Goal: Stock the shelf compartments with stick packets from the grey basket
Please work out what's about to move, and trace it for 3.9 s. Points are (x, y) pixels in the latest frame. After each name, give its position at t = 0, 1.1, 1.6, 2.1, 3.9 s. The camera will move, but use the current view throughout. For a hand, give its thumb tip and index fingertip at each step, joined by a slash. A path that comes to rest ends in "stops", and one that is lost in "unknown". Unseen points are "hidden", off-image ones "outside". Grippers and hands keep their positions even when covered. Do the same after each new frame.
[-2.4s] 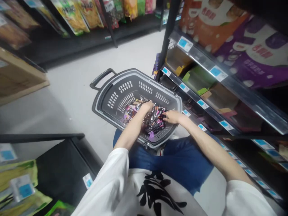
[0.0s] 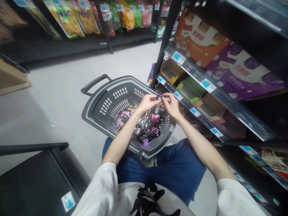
left hand: (162, 102)/(162, 100) (161, 107)/(160, 94) (163, 99)/(165, 99) unknown
right hand: (162, 97)/(163, 97) (171, 92)/(171, 93) (166, 96)/(166, 102) (165, 97)/(165, 101) (160, 108)/(160, 99)

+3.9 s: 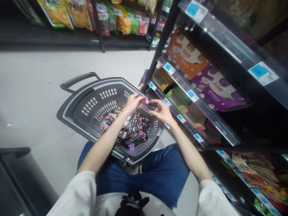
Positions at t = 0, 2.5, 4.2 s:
black and pink stick packet: (149, 103) (171, 120) hidden
right hand: (148, 113)/(150, 104) (171, 122)/(172, 120) (147, 124)/(146, 120)

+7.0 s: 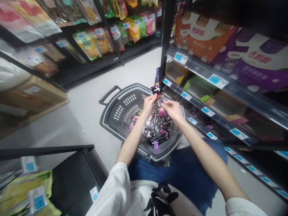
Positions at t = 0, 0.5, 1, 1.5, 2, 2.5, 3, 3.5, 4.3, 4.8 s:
black and pink stick packet: (159, 100) (167, 94) (165, 91) (165, 92) (166, 94) (165, 95) (164, 93) (164, 94) (163, 95) (167, 99)
left hand: (158, 94)/(160, 97) (165, 101)/(165, 101) (163, 100)/(162, 98) (162, 99)/(161, 99) (163, 99)/(163, 100) (163, 100)/(161, 95) (161, 99)/(158, 92) (163, 99)/(160, 99) (165, 101)/(166, 99) (164, 103)/(166, 99)
right hand: (160, 104)/(161, 104) (167, 98)/(168, 98) (165, 101)/(167, 98) (164, 100)/(166, 100) (165, 100)/(168, 101) (165, 100)/(167, 100) (164, 99)/(166, 99) (164, 99)/(166, 99) (164, 101)/(166, 98) (162, 101)/(165, 100)

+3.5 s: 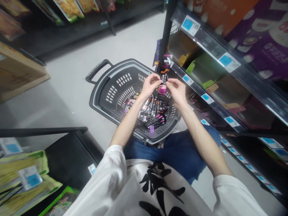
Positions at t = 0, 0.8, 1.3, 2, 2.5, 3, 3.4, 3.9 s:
black and pink stick packet: (165, 74) (164, 75) (168, 80) (170, 79) (169, 81) (169, 81) (169, 80) (169, 93)
left hand: (163, 81)/(160, 80) (166, 82)/(167, 81) (164, 85)/(167, 80) (167, 84)/(166, 82) (168, 85)/(166, 84) (168, 85)/(165, 84) (167, 85)/(164, 83) (168, 91)/(168, 87)
right hand: (165, 81)/(167, 80) (165, 82)/(167, 80) (163, 82)/(165, 82) (171, 77)/(171, 79) (171, 78)/(172, 84) (170, 79)/(173, 78) (169, 79)/(173, 78) (169, 96)/(165, 95)

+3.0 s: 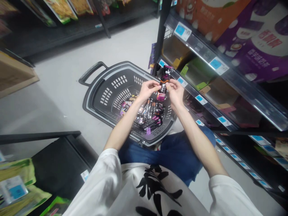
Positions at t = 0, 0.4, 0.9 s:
black and pink stick packet: (164, 83) (163, 82) (164, 95)
left hand: (163, 87)/(160, 86) (162, 87)/(159, 85) (163, 93)/(163, 88)
right hand: (165, 81)/(168, 80) (164, 81)/(168, 80) (164, 98)/(160, 96)

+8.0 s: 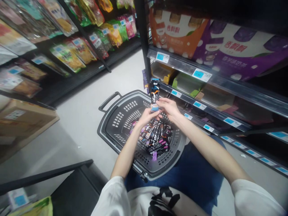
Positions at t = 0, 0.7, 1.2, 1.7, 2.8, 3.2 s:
black and blue stick packet: (155, 95) (150, 94) (152, 97) (153, 99) (154, 102) (156, 99)
left hand: (161, 112)/(162, 111) (149, 103)/(148, 112) (151, 104)/(152, 103) (151, 105)/(152, 104) (151, 104)/(152, 104) (141, 106)/(136, 99)

